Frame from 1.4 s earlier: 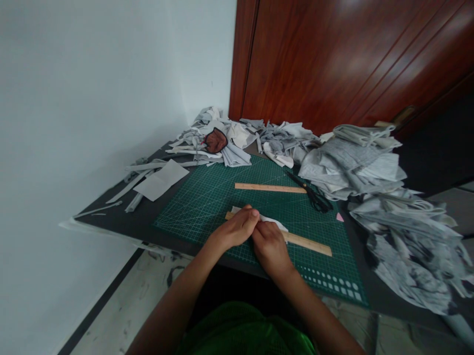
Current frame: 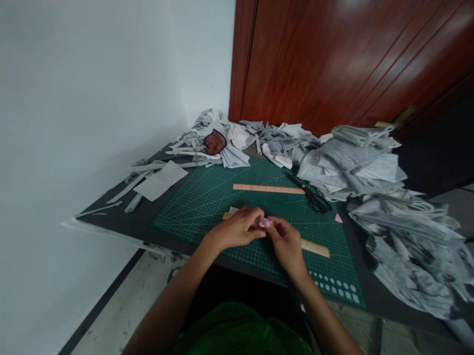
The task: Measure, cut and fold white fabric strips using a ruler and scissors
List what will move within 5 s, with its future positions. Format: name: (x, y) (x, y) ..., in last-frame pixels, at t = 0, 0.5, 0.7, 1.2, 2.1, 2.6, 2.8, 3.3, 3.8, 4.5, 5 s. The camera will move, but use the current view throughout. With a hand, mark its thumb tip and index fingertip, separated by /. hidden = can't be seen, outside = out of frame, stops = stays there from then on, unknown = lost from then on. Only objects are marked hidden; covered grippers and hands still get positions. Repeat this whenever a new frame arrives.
pink tailor's chalk: (265, 223) (258, 221) (258, 223) (255, 223) (244, 229) (245, 229) (246, 230) (253, 230) (231, 225) (237, 226) (246, 229)
left hand: (263, 234)/(259, 227) (256, 222)/(256, 228) (255, 222)/(256, 228) (255, 220)/(255, 227) (242, 227)/(243, 232) (245, 226)/(245, 231) (246, 226)/(245, 231) (246, 231)/(252, 233) (223, 225)/(232, 226) (233, 224)/(236, 227) (243, 228)/(245, 233)
right hand: (265, 221)/(263, 220) (259, 238)/(259, 229) (247, 257)/(261, 229) (242, 283)/(254, 228) (244, 280)/(259, 227) stops

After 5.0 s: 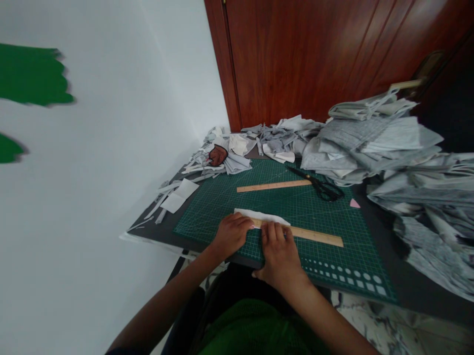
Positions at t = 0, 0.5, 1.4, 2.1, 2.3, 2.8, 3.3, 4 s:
pink tailor's chalk: (251, 227) (232, 222) (242, 225) (228, 222) (227, 221) (261, 219) (266, 223) (294, 211)
left hand: (248, 225)/(251, 230) (224, 223)/(232, 224) (241, 223)/(244, 227) (221, 223)/(229, 223) (220, 222)/(228, 222) (263, 217)/(264, 221) (267, 223)/(268, 228) (264, 228)/(274, 234)
right hand: (255, 273)/(264, 224) (255, 272)/(264, 224) (256, 273)/(265, 224) (256, 272)/(265, 223) (256, 274)/(265, 225) (249, 276)/(260, 224) (270, 225)/(264, 227) (293, 209)/(291, 212)

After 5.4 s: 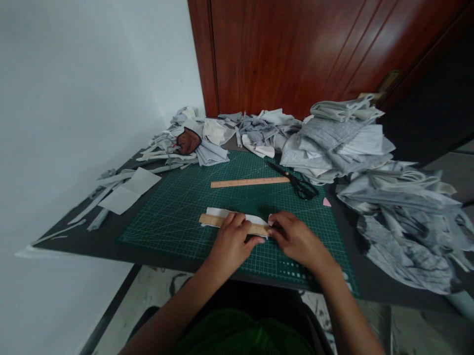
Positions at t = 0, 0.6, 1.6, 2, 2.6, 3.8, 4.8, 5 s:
left hand: (260, 238)/(254, 235) (252, 231)/(253, 234) (251, 232)/(255, 226) (251, 232)/(255, 226) (251, 232)/(256, 228) (252, 231)/(256, 226) (249, 228)/(259, 219) (248, 229)/(260, 219)
right hand: (273, 229)/(268, 226) (274, 234)/(266, 226) (278, 236)/(269, 230) (277, 235)/(269, 229) (275, 234)/(267, 229) (273, 225)/(267, 221) (271, 217)/(263, 216) (273, 214)/(269, 217)

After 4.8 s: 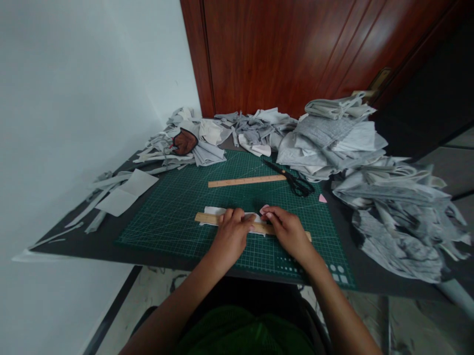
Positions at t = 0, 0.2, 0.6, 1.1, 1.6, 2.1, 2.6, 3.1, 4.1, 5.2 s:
pink tailor's chalk: (264, 211) (269, 211) (269, 213) (269, 213) (267, 217) (267, 213) (263, 216) (268, 214) (279, 231) (278, 230)
right hand: (267, 214)/(260, 214) (270, 212)/(266, 215) (269, 214)/(264, 210) (270, 213)/(265, 213) (271, 221)/(259, 219) (270, 215)/(263, 208) (263, 216)/(260, 220) (269, 214)/(265, 219) (280, 230)/(279, 235) (278, 230)/(279, 235)

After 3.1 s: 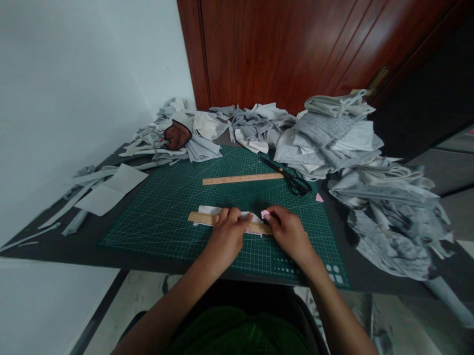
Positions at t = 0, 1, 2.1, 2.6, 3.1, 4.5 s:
pink tailor's chalk: (265, 214) (277, 232) (276, 231) (276, 231) (276, 232) (264, 215)
right hand: (266, 214)/(263, 219) (278, 230)/(276, 236) (276, 231)/(276, 236) (275, 232)/(277, 237) (276, 233)/(278, 238) (264, 216)/(259, 219)

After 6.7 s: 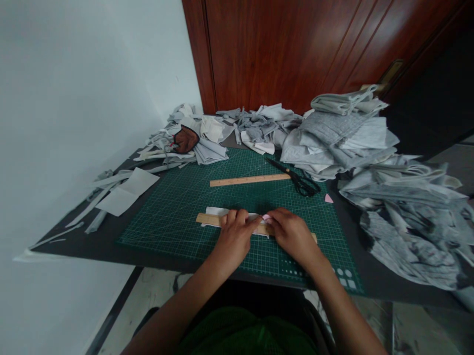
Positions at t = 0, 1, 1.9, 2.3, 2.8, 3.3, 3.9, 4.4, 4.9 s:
pink tailor's chalk: (267, 218) (267, 217) (267, 218) (266, 220) (267, 218) (279, 208) (271, 229) (269, 232) (269, 233)
left hand: (247, 229)/(263, 217) (247, 229)/(262, 217) (247, 228)/(262, 217) (249, 228)/(262, 217) (248, 228)/(262, 218) (248, 228)/(262, 217) (250, 228)/(254, 229) (251, 228)/(254, 231) (258, 232)/(255, 231)
right hand: (271, 218)/(266, 224) (273, 218)/(265, 223) (271, 218)/(265, 222) (270, 220)/(264, 224) (270, 219)/(265, 224) (279, 208)/(275, 209) (273, 229)/(271, 236) (271, 233)/(267, 239) (271, 233)/(268, 239)

